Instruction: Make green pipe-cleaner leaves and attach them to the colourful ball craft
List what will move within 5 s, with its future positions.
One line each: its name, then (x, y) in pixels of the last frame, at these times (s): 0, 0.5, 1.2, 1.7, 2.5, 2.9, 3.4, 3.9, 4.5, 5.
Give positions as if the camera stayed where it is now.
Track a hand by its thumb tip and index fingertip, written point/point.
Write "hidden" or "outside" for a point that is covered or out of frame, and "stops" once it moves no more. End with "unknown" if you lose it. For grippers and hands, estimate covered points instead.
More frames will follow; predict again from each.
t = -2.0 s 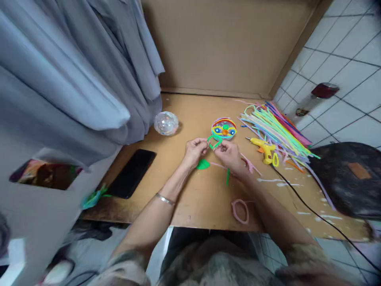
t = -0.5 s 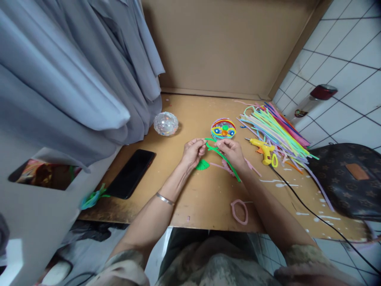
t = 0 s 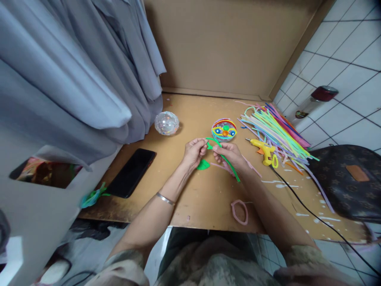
green pipe cleaner: (217, 148) (220, 145) (219, 146) (221, 144) (221, 145) (222, 151) (224, 156) (222, 149) (219, 143) (221, 141)
left hand: (210, 140)/(205, 143) (212, 146)/(211, 148) (215, 142)/(212, 147) (218, 144)/(214, 147) (220, 149)/(214, 151) (219, 149)/(214, 151) (223, 153)/(215, 156) (219, 147)/(213, 150) (216, 142)/(210, 146) (218, 145)/(214, 147)
right hand: (210, 148)/(215, 152) (214, 145)/(218, 149) (211, 147)/(215, 150) (215, 145)/(220, 148) (215, 149)/(220, 152) (220, 138)/(220, 146) (214, 145)/(219, 151) (221, 139)/(224, 146) (212, 146)/(214, 145) (217, 143)/(221, 149)

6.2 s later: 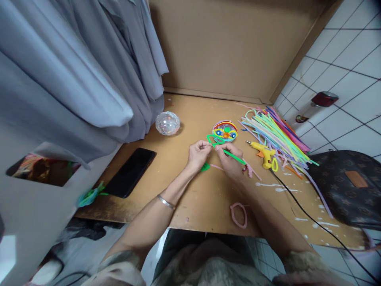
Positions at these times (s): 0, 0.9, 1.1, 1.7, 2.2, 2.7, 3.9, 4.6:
left hand: (211, 146)/(210, 148) (222, 154)/(214, 157) (218, 151)/(213, 153) (218, 147)/(212, 152) (213, 144)/(209, 144) (212, 147)/(207, 141) (211, 148)/(215, 145) (215, 146)/(212, 145)
right hand: (217, 146)/(217, 152) (216, 146)/(220, 150) (220, 145)/(221, 145) (216, 147)/(217, 148) (220, 146)/(222, 149) (217, 150)/(218, 152) (215, 149)/(219, 154) (217, 153)/(213, 153)

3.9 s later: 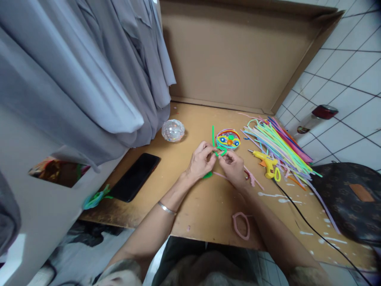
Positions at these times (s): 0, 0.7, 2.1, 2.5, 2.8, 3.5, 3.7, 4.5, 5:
left hand: (214, 155)/(218, 153) (218, 153)/(215, 153) (218, 152)/(214, 152) (216, 156)/(218, 151) (215, 156)/(215, 155) (213, 148)/(203, 147) (213, 145)/(207, 142) (223, 153)/(218, 158) (222, 153)/(214, 152)
right hand: (218, 157)/(222, 162) (220, 160)/(216, 161) (222, 156)/(224, 162) (222, 157)/(223, 162) (223, 157)/(224, 162) (223, 153)/(226, 159) (224, 151)/(228, 158) (219, 154)/(222, 158) (219, 156)/(226, 165)

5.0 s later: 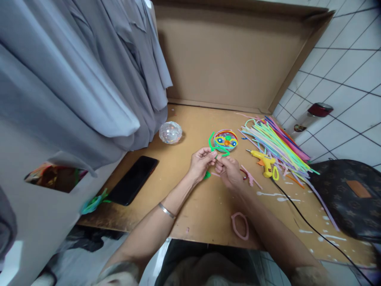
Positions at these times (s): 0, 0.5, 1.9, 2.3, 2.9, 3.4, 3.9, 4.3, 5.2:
green pipe cleaner: (217, 149) (216, 150) (210, 156) (211, 155) (212, 157) (217, 151) (216, 154) (216, 155) (223, 154)
left hand: (219, 154)/(211, 153) (216, 150)/(210, 154) (191, 135)/(188, 140) (207, 143)/(202, 150) (203, 137)/(199, 143) (206, 145)/(203, 150) (219, 156)/(214, 162) (218, 156)/(213, 161) (218, 189)/(216, 175)
right hand: (216, 156)/(223, 165) (214, 157)/(216, 161) (211, 161)/(215, 167) (212, 160)/(216, 166) (212, 161)/(214, 165) (218, 157)/(223, 165) (216, 160)/(218, 166) (222, 158)/(222, 165) (224, 160)/(225, 164)

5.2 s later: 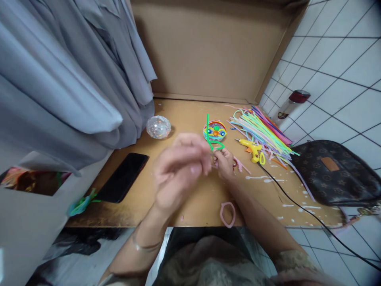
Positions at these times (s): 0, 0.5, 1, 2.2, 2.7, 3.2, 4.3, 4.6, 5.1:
green pipe cleaner: (213, 144) (212, 144) (212, 142) (211, 149) (211, 150) (202, 142) (194, 157) (195, 155) (198, 154)
right hand: (213, 149)/(216, 153) (213, 149)/(214, 153) (212, 149)/(215, 154) (210, 148)/(211, 152) (209, 148)/(211, 153) (207, 149)/(209, 146) (198, 161)/(202, 158) (197, 161)/(201, 159) (201, 156)/(202, 159)

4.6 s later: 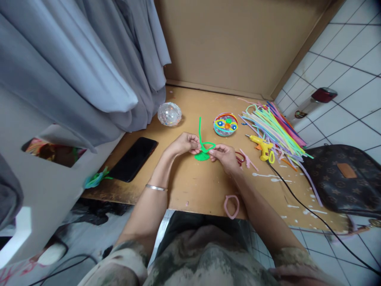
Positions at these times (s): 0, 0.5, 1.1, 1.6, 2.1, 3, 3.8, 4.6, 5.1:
green pipe cleaner: (205, 146) (208, 145) (207, 149) (205, 151) (207, 149) (220, 139) (214, 137) (218, 138) (218, 137)
left hand: (204, 149)/(200, 147) (206, 147)/(201, 146) (202, 154)/(199, 154) (200, 159)/(199, 157) (201, 156)/(200, 156) (210, 136)/(204, 138) (213, 133)/(207, 139) (218, 137)/(211, 142) (221, 140)/(215, 145)
right hand: (207, 152)/(210, 151) (211, 147)/(211, 151) (214, 146)/(213, 141) (207, 149)/(212, 148) (211, 145)/(210, 146) (220, 142)/(223, 140) (218, 142)/(219, 146) stops

